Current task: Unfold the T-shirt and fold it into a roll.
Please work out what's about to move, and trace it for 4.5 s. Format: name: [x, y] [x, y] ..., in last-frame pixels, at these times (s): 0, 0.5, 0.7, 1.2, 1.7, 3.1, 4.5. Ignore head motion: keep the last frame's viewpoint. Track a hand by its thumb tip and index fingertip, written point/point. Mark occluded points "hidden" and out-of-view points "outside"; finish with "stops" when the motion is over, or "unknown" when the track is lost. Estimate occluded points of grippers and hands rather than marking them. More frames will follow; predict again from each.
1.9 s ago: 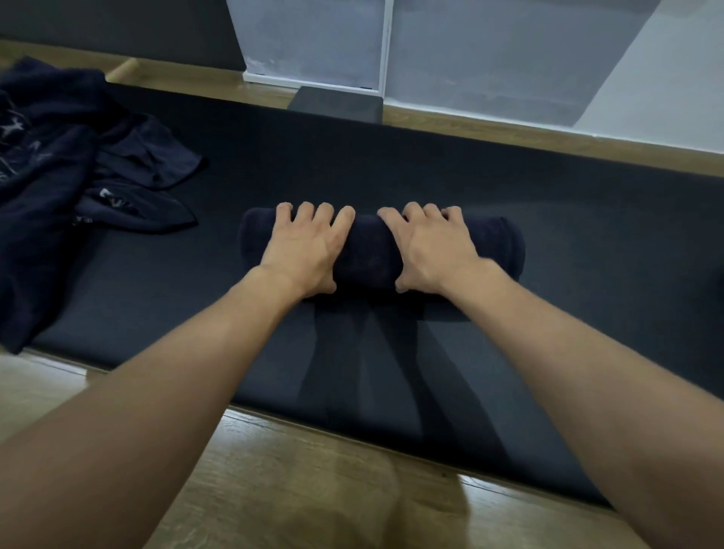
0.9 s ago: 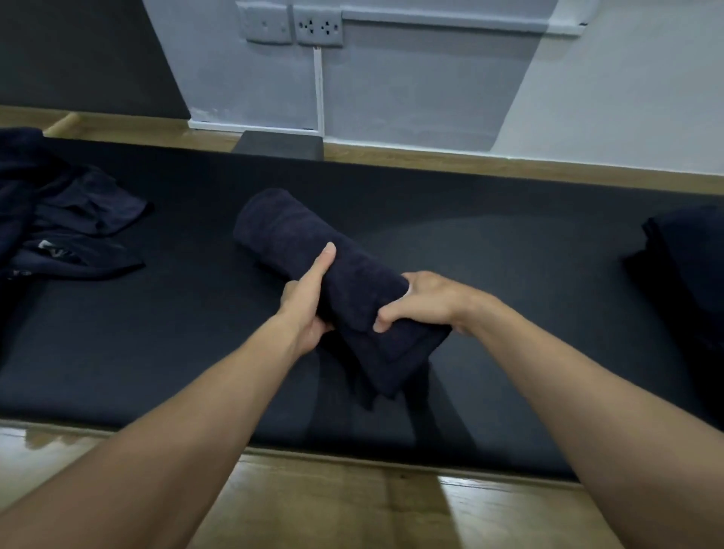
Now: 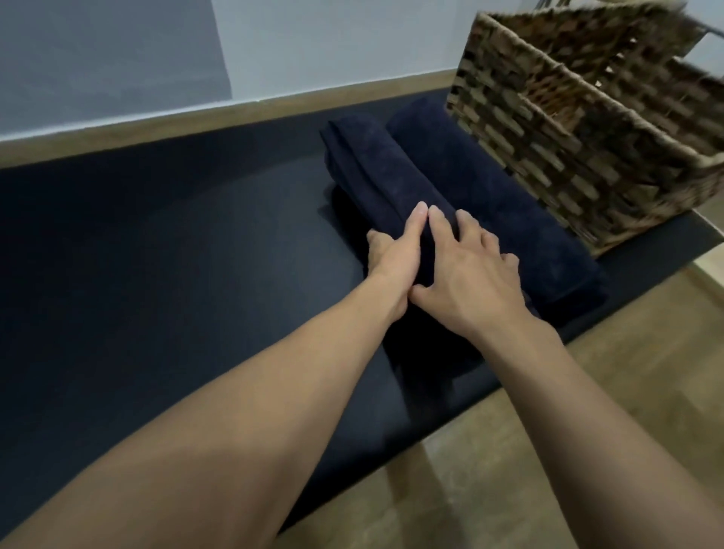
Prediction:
rolled navy towel: [423, 221] [432, 208] [430, 211] [399, 195] stops
left hand: [427, 199]/[397, 228] [418, 211]/[396, 240] [394, 210]/[391, 237] outside unknown
right hand: [415, 283]/[439, 200] [418, 273]/[454, 201] [394, 261]/[419, 179] outside unknown

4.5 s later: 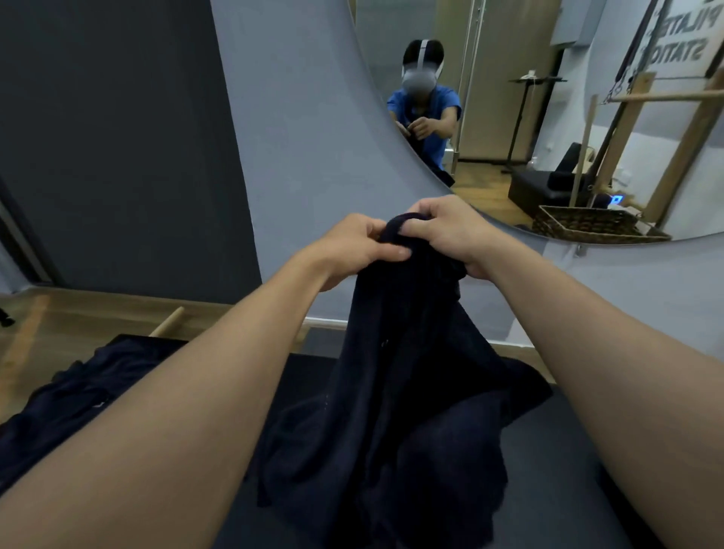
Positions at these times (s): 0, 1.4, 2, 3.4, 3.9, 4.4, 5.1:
navy towel with white logo: [402, 402] [391, 391] [362, 455] [396, 414] [382, 440] [369, 454] [423, 406]
left hand: [406, 247]/[407, 248] [378, 128]/[393, 130] [413, 169]/[420, 178] [241, 239]/[259, 239] [313, 241]/[323, 228] [258, 283]/[274, 290] [261, 316]/[263, 342]
right hand: [398, 230]/[400, 233] [420, 224]/[423, 191] [368, 223]/[368, 188] [595, 216]/[591, 224] [548, 304]/[550, 300] [514, 337]/[508, 349] [559, 388]/[538, 438]

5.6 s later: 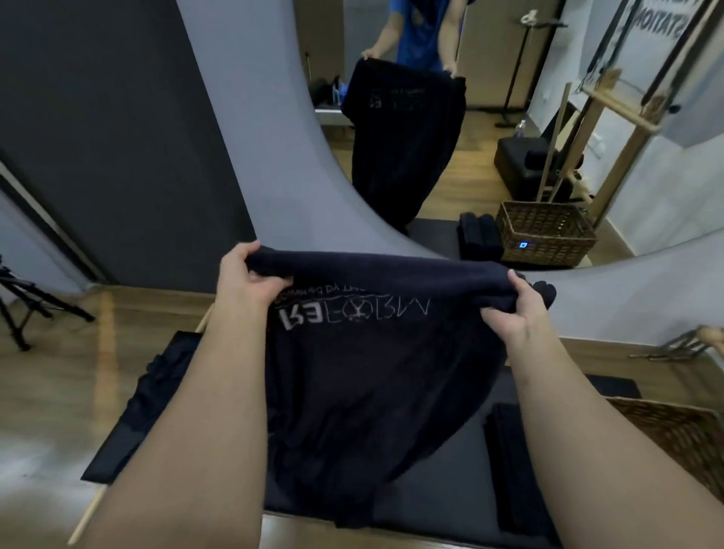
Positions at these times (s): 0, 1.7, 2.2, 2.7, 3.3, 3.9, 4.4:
navy towel with white logo: [373, 379] [434, 397] outside [401, 545] [394, 418] [396, 420] [389, 422]
right hand: [499, 268]/[485, 282] outside outside [580, 471]/[593, 487] [477, 360]/[473, 359] [453, 341]/[454, 343] [424, 439]/[429, 427]

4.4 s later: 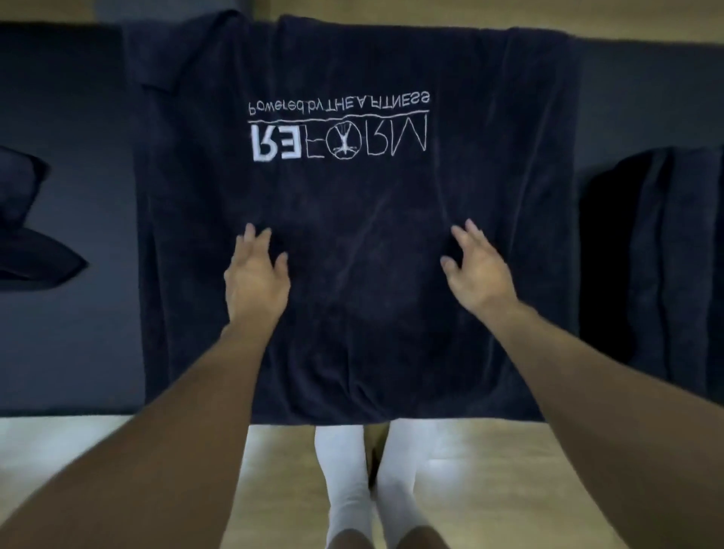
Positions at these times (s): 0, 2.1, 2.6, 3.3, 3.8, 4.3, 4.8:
navy towel with white logo: [360, 226] hidden hidden [292, 311] [308, 242] [303, 243] [306, 255]

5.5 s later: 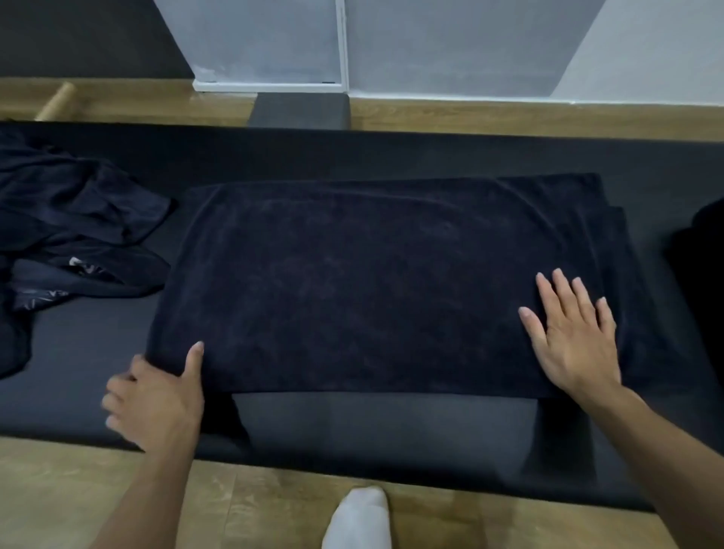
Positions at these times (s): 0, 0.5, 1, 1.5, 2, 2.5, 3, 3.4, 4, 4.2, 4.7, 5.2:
navy towel with white logo: [402, 289] [405, 286] [389, 299] [425, 294] [371, 321] [355, 352] [347, 416] [333, 398] [349, 361] [352, 346] [345, 357] [349, 341]
left hand: [192, 345]/[148, 365] [176, 299]/[163, 296] [223, 275]/[220, 274] [308, 208]/[298, 209] [285, 314]/[275, 308] [278, 509]/[280, 480] [218, 498]/[204, 456] [232, 475]/[224, 463] [258, 412]/[250, 420] [250, 409]/[240, 402] [272, 459]/[290, 429] [283, 401]/[300, 386]
right hand: [529, 311]/[545, 280] [460, 398]/[460, 350] [392, 228]/[410, 195] [459, 224]/[486, 231] [470, 379]/[485, 371] [461, 444]/[470, 421] [519, 510]/[525, 463] [535, 507]/[531, 457] [457, 448]/[471, 428] [412, 478]/[398, 436] [400, 447]/[388, 431] [387, 458]/[391, 409]

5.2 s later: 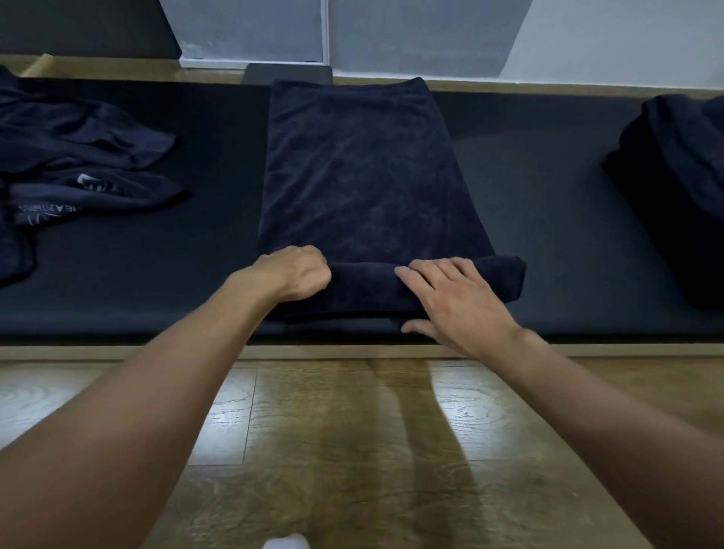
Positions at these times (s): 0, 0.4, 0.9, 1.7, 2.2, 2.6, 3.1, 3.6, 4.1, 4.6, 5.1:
navy towel with white logo: [368, 213] [365, 211] [368, 197] [371, 207] [371, 210] [374, 213] [373, 219] [372, 223] [373, 231] [376, 225] [380, 225]
left hand: [311, 270]/[321, 270] [316, 298]/[336, 262] [338, 278]/[361, 234] [335, 297]/[355, 242] [343, 287]/[357, 241] [338, 282]/[349, 263] [349, 289]/[358, 241] [341, 290]/[348, 248] [346, 286]/[356, 238] [346, 284]/[355, 227] [351, 277]/[360, 216]
right hand: [406, 317]/[407, 274] [396, 289]/[393, 272] [403, 273]/[383, 242] [406, 282]/[383, 260] [399, 275]/[380, 242] [399, 294]/[374, 238] [402, 295]/[380, 246] [399, 293]/[376, 249] [396, 290]/[385, 261] [396, 281]/[385, 245] [394, 269]/[374, 222]

